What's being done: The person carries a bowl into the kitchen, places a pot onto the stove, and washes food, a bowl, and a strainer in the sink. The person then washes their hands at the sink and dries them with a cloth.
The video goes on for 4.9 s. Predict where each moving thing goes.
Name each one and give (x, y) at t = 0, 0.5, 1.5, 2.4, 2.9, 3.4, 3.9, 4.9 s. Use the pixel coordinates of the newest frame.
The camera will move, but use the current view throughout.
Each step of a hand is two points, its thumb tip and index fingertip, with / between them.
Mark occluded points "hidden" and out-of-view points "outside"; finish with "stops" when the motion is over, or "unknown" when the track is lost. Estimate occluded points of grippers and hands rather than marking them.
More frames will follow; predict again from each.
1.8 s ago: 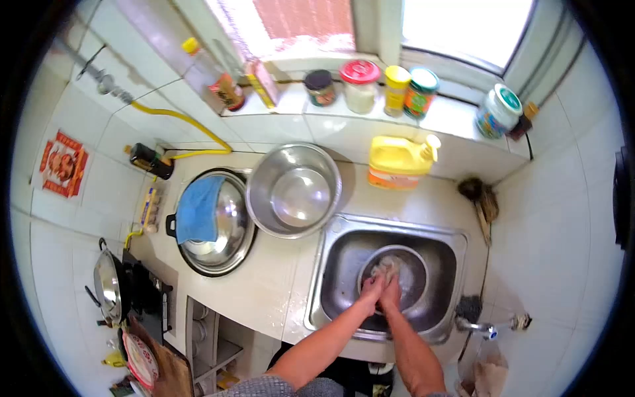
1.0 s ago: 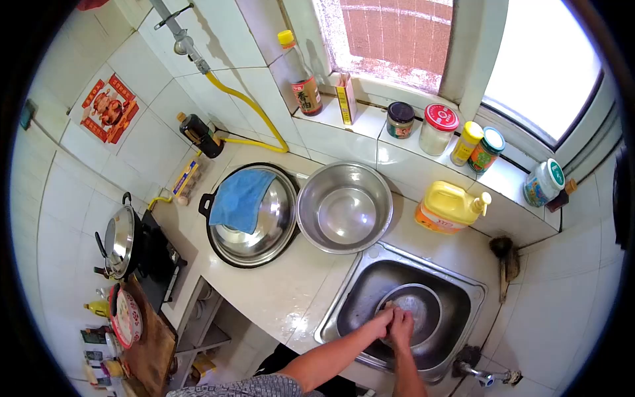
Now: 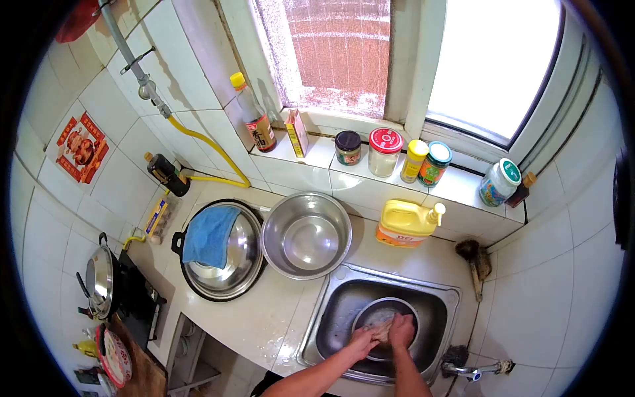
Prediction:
beige dishcloth: (383, 330) (389, 322) (372, 322) hidden hidden hidden (371, 330) (333, 347)
left hand: (378, 327)/(378, 325) (382, 328)/(371, 322) (381, 324)/(374, 324) (369, 317)/(375, 322) (377, 321)/(388, 322) (380, 326)/(386, 328) (370, 313)/(372, 323) (344, 330)/(344, 334)
right hand: (393, 316)/(396, 322) (388, 327)/(399, 319) (385, 325)/(392, 322) (366, 329)/(368, 330) (383, 324)/(387, 315) (390, 322)/(389, 315) (403, 330)/(410, 327) (399, 366)/(405, 350)

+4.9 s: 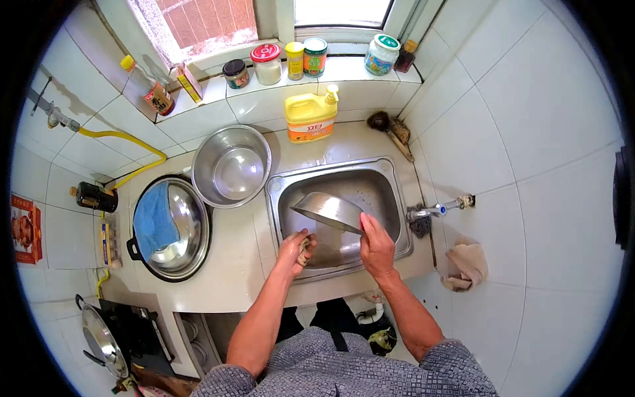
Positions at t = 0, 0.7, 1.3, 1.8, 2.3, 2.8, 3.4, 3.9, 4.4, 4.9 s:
small steel bowl: (330, 212) (355, 223) (230, 258) (235, 263) stops
beige dishcloth: (305, 250) (303, 260) (269, 262) (311, 280) (349, 294) (381, 305) (423, 332) (423, 354) (471, 363) (468, 360)
left hand: (305, 230)/(308, 234) (310, 233)/(316, 239) (271, 223)/(275, 238) (335, 197)/(329, 216) (354, 209)/(344, 224) (390, 299)/(389, 295) (412, 317)/(411, 309) (432, 345)/(443, 336) (461, 363)/(471, 357) (386, 316)/(386, 314)
right hand: (369, 234)/(365, 216) (382, 262)/(386, 250) (263, 286)/(266, 278) (323, 309)/(322, 302) (349, 305)/(346, 297) (390, 310)/(386, 307) (436, 344)/(443, 334) (418, 368)/(424, 350) (463, 374)/(467, 371) (411, 354)/(411, 351)

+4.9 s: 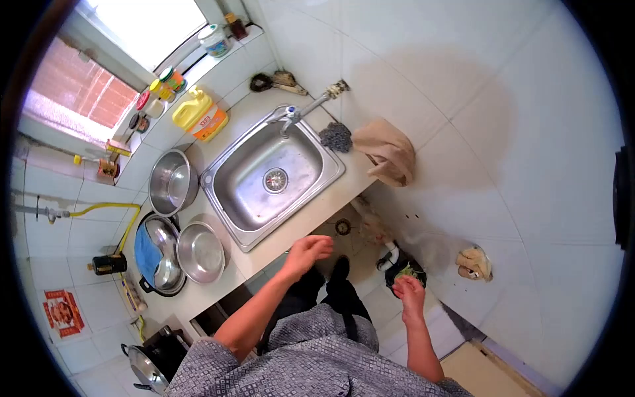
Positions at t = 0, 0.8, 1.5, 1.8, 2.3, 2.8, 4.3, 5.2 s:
chrome faucet lever with blue cap: (285, 114) (282, 126) (290, 119) (290, 119) (290, 119) (290, 119) (295, 122) (275, 113)
left hand: (326, 242)/(331, 242) (278, 151)/(291, 146) (284, 112)/(292, 121) (285, 117)/(290, 126) (296, 136)/(306, 132) (287, 139)/(298, 133) (285, 151)/(297, 150) (271, 180)/(271, 179)
right hand: (402, 279)/(404, 276) (263, 124)/(273, 121) (289, 129)/(293, 112) (288, 122)/(296, 101) (301, 137)/(305, 134) (294, 133)/(291, 138) (302, 136)/(304, 126) (270, 131)/(273, 115)

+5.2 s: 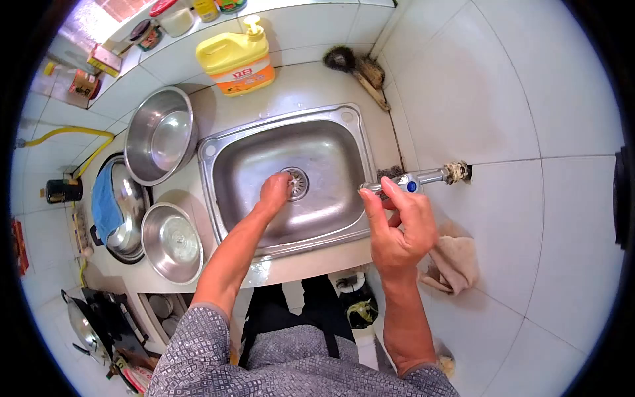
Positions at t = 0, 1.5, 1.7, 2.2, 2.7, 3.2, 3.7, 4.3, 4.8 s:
round metal sink strainer: (294, 184) outside outside (381, 358) (364, 329) (340, 300) (295, 187) stops
left hand: (290, 186)/(290, 182) outside outside (311, 313)/(312, 303) (358, 335)/(364, 329) (336, 300)/(340, 294) (293, 189)/(292, 184) stops
right hand: (366, 198)/(387, 184) outside/(385, 395) outside (378, 360)/(378, 359) (369, 333)/(367, 323) (347, 311)/(342, 300) (343, 321)/(340, 315) (343, 311)/(340, 304) (385, 221)/(417, 200)

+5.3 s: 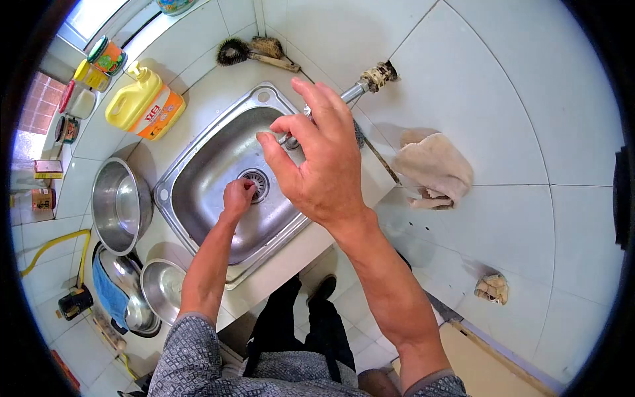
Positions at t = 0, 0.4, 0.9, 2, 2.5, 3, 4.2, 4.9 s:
round metal sink strainer: (254, 186) (254, 185) (254, 185) (255, 185) (235, 188) (235, 188) (235, 188) hidden
chrome faucet lever with blue cap: (285, 136) (284, 137) (286, 138) (292, 142) (304, 142) (318, 133) (312, 126) (308, 115)
left hand: (254, 187)/(251, 186) (254, 187)/(251, 186) (254, 187)/(251, 185) (254, 181)/(252, 181) (304, 139)/(310, 127) (292, 150)/(304, 143) (284, 151)/(297, 152) (209, 185)/(214, 185)

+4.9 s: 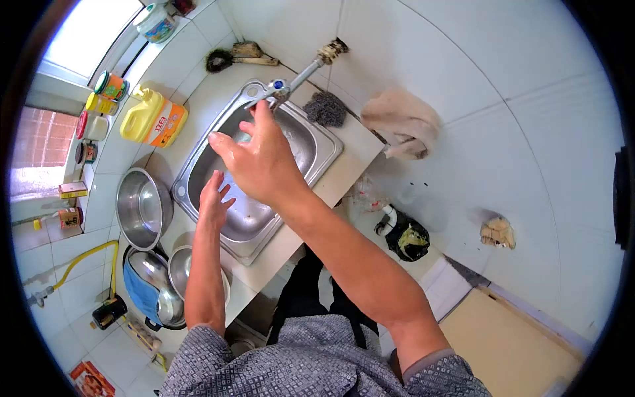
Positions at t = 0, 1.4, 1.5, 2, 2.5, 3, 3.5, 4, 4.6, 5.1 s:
left hand: (217, 171)/(223, 173) (459, 279)/(449, 268) (466, 309)/(458, 299) (497, 314)/(493, 307) (514, 334)/(517, 328) (542, 323)/(544, 315) (566, 245)/(565, 237) (550, 198)/(546, 192) (545, 156)/(543, 156) (560, 100)/(557, 98)
right hand: (220, 136)/(249, 110) (468, 368)/(474, 364) (440, 369)/(439, 366) (442, 377)/(439, 374) (475, 378)/(475, 379) (491, 358)/(488, 357) (531, 310)/(529, 309) (532, 277)/(529, 279) (573, 188)/(572, 188) (568, 167)/(567, 167)

